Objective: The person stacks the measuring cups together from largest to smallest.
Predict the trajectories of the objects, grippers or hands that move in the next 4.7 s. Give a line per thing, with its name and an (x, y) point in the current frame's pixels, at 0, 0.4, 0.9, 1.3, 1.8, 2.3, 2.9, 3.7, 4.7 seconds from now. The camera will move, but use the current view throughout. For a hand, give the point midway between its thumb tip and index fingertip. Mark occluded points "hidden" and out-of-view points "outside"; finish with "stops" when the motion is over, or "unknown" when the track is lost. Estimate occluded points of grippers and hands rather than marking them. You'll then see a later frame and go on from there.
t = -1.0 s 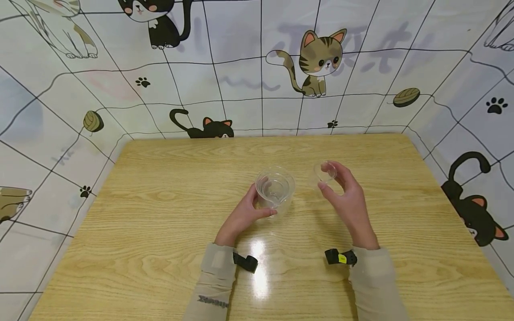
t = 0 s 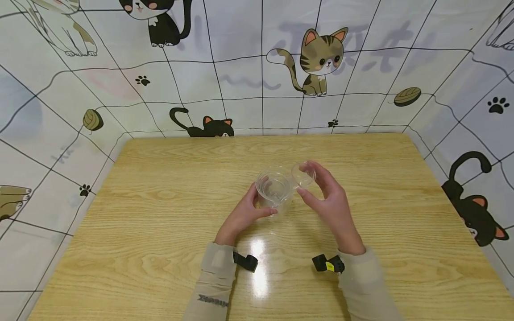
small clear plastic measuring cup: (304, 177) (293, 179) (287, 182) (287, 183) (281, 186) stops
right hand: (307, 176) (296, 180) (291, 184) (291, 183) (284, 185) stops

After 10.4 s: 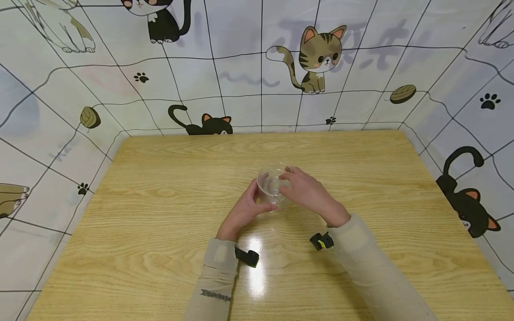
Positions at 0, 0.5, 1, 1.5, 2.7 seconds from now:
small clear plastic measuring cup: (277, 185) (276, 185) (275, 186) (275, 186) (276, 175)
right hand: (283, 183) (284, 180) (280, 175) (288, 171) (291, 170)

